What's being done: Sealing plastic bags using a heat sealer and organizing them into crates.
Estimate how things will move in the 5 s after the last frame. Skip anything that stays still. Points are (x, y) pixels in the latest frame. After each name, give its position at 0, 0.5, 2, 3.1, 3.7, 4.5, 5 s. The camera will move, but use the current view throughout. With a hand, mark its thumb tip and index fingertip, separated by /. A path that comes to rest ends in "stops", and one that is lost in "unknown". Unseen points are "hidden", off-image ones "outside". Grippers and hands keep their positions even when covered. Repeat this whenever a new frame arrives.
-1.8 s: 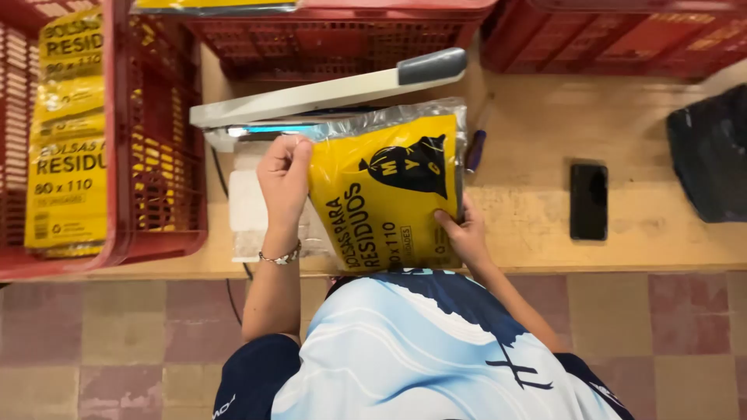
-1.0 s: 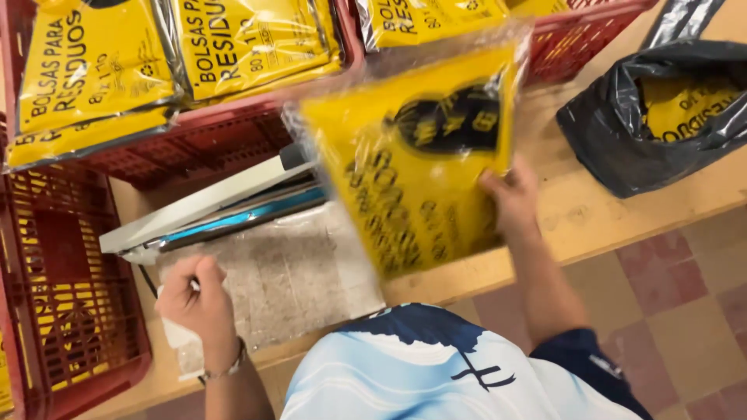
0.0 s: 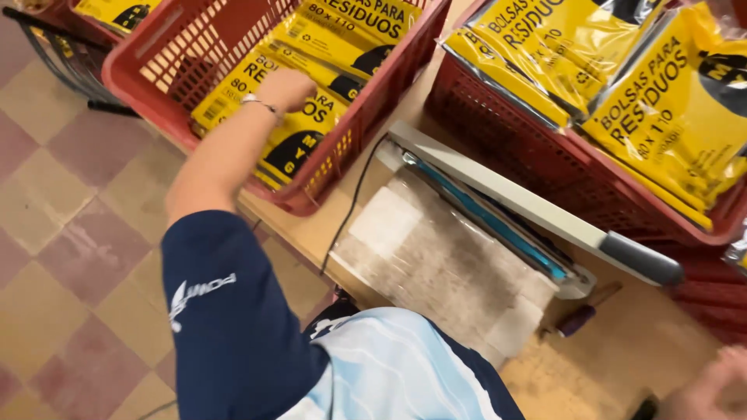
yellow pack of garbage bags: (268, 126) (272, 120) outside (473, 308) (444, 284) (463, 271) (458, 269)
left hand: (301, 102)/(311, 100) (315, 126)/(330, 100) outside (420, 246)/(421, 227) (424, 202)/(421, 204) (428, 193)/(425, 196) (419, 181)/(417, 180)
right hand: (710, 366)/(694, 360) (544, 330)/(541, 327) (448, 263)/(445, 259) (492, 298)/(507, 293) (516, 265)/(517, 266) (531, 261)/(538, 269) (531, 247)/(527, 243)

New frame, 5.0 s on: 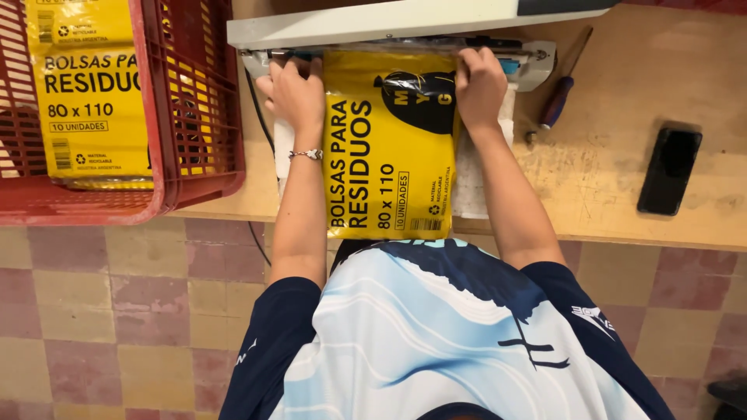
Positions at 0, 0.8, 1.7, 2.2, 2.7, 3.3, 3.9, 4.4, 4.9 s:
yellow pack of garbage bags: (390, 145) (390, 144) (384, 158) (389, 158) (388, 153) (388, 153) (387, 157) (405, 113) outside
white heat sealer arm with dark handle: (420, 18) hidden (384, 47) (387, 47) (389, 49) (390, 46) (412, 17) stops
left hand: (307, 73)/(305, 73) (303, 73)/(302, 70) (345, 119)/(309, 116) (348, 117)/(314, 116) (350, 116)/(317, 117) (355, 123)/(317, 117) (344, 156)/(339, 137) (331, 174)/(318, 158) (80, 99)/(73, 94)

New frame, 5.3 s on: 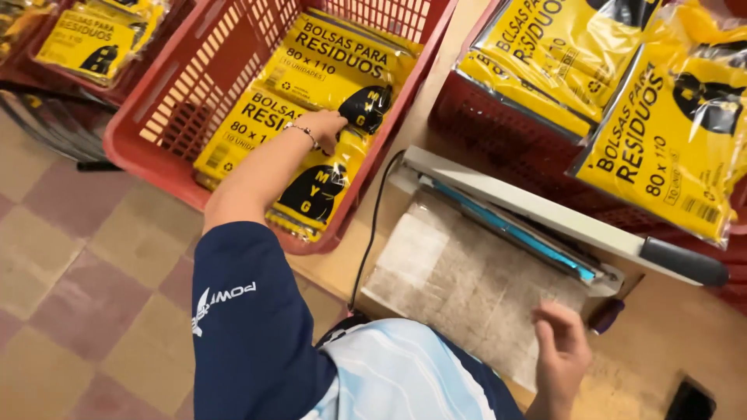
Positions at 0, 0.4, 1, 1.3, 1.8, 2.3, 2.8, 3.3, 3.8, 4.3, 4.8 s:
yellow pack of garbage bags: (280, 161) (280, 158) (294, 148) (320, 97) (535, 345) (496, 306) (509, 300) (509, 301) (500, 297) stops
white heat sealer arm with dark handle: (563, 217) (563, 217) (563, 217) (563, 217) (563, 217) (563, 217) (563, 217) (563, 217) (563, 217) (563, 217) (522, 217)
left hand: (330, 153)/(340, 129) (339, 163)/(353, 139) (326, 115)/(325, 111) (305, 84)/(297, 70) (471, 296)/(461, 283) (457, 210)/(452, 209) (517, 307)/(521, 273) (468, 224)/(462, 214) (445, 212)/(453, 207) (441, 214)/(450, 207) (455, 206)/(453, 204)
right hand: (542, 317)/(543, 309) (515, 309)/(511, 302) (499, 310)/(494, 306) (456, 279)/(457, 261) (547, 311)/(568, 303) (559, 266)/(559, 267) (573, 253)/(580, 245) (562, 267)/(577, 264) (567, 256)/(571, 258) (604, 253)/(593, 262) (537, 204)/(543, 220)

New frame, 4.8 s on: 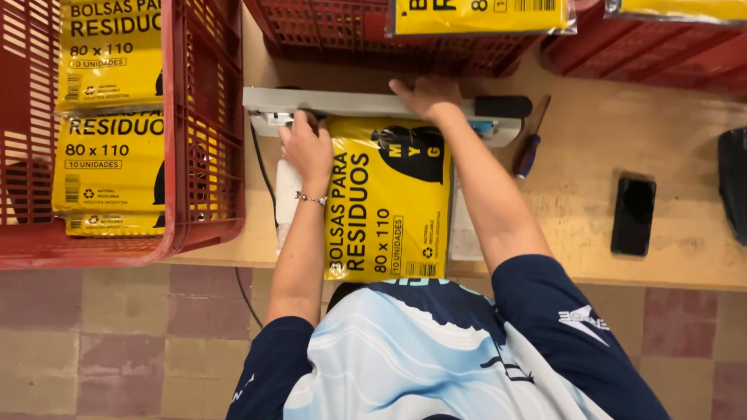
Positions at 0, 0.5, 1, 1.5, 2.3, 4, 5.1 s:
yellow pack of garbage bags: (388, 198) (383, 201) (380, 206) (378, 204) (384, 194) outside outside
yellow pack of garbage bags: (110, 161) (110, 161) (110, 161) (110, 161) (110, 161) (110, 161) outside
white heat sealer arm with dark handle: (388, 103) (382, 107) (376, 105) (377, 104) (409, 92) (410, 82) (410, 82)
left hand: (318, 126)/(314, 126) (342, 158)/(320, 143) (341, 159)/(318, 141) (352, 172)/(314, 144) (350, 165)/(339, 156) (171, 116)/(168, 108) outside
right hand: (388, 82)/(414, 95) (384, 83)/(412, 96) (382, 81)/(407, 93) (382, 79)/(410, 90) (434, 112)/(425, 105) (657, 67)/(655, 53) (201, 198)/(201, 110)

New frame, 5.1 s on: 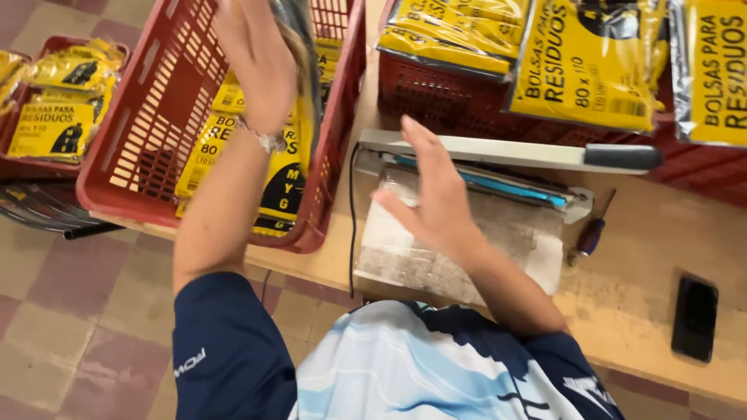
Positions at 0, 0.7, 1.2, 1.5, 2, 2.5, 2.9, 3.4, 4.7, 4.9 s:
yellow pack of garbage bags: (292, 64) (491, 217) (462, 251) (455, 248) (456, 238) (454, 236) (457, 235) (450, 243) (455, 235) (458, 233)
white heat sealer arm with dark handle: (509, 149) (509, 149) (509, 149) (509, 149) (509, 149) (509, 149) (503, 145) (470, 161) (478, 163) (481, 158)
left hand: outside/(276, 34) (435, 197)/(409, 162) (429, 220)/(416, 213) (423, 181)/(418, 181) (406, 175)/(409, 172) (403, 176)/(408, 174) (405, 174)/(409, 174) (416, 164)/(406, 168) (442, 209)/(411, 190) (445, 210)/(413, 191)
right hand: (374, 191)/(405, 125) (512, 244)/(521, 225) (525, 223)/(530, 212) (522, 197)/(526, 196) (532, 197)/(530, 195) (532, 189)/(533, 196) (510, 117)/(517, 125) (493, 141)/(497, 154) (482, 148)/(497, 154) (486, 148)/(500, 152)

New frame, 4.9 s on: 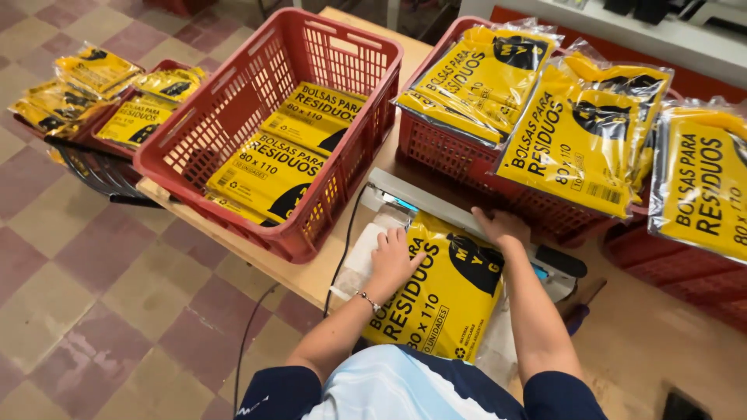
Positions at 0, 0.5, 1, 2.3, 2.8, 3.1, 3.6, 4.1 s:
yellow pack of garbage bags: (441, 289) (435, 298) (431, 307) (559, 131) stops
yellow pack of garbage bags: (266, 175) (266, 175) (266, 175) (266, 175) (266, 175) (266, 175) (265, 168) (274, 141)
white heat sealer arm with dark handle: (474, 222) (487, 210) (491, 204) stops
left hand: (426, 255)/(401, 232) (414, 264)/(415, 261) (398, 285)/(397, 281) (295, 170)/(291, 169) (312, 174)/(323, 165) (313, 174)/(327, 156) (320, 164)/(327, 155) (290, 108)/(289, 111)
right hand: (472, 208)/(489, 219) (500, 203)/(490, 204) (473, 236)/(481, 261) (624, 155)/(637, 153) (467, 287)/(462, 285) (455, 298)/(451, 296) (426, 282)/(422, 282) (425, 284)/(419, 283)

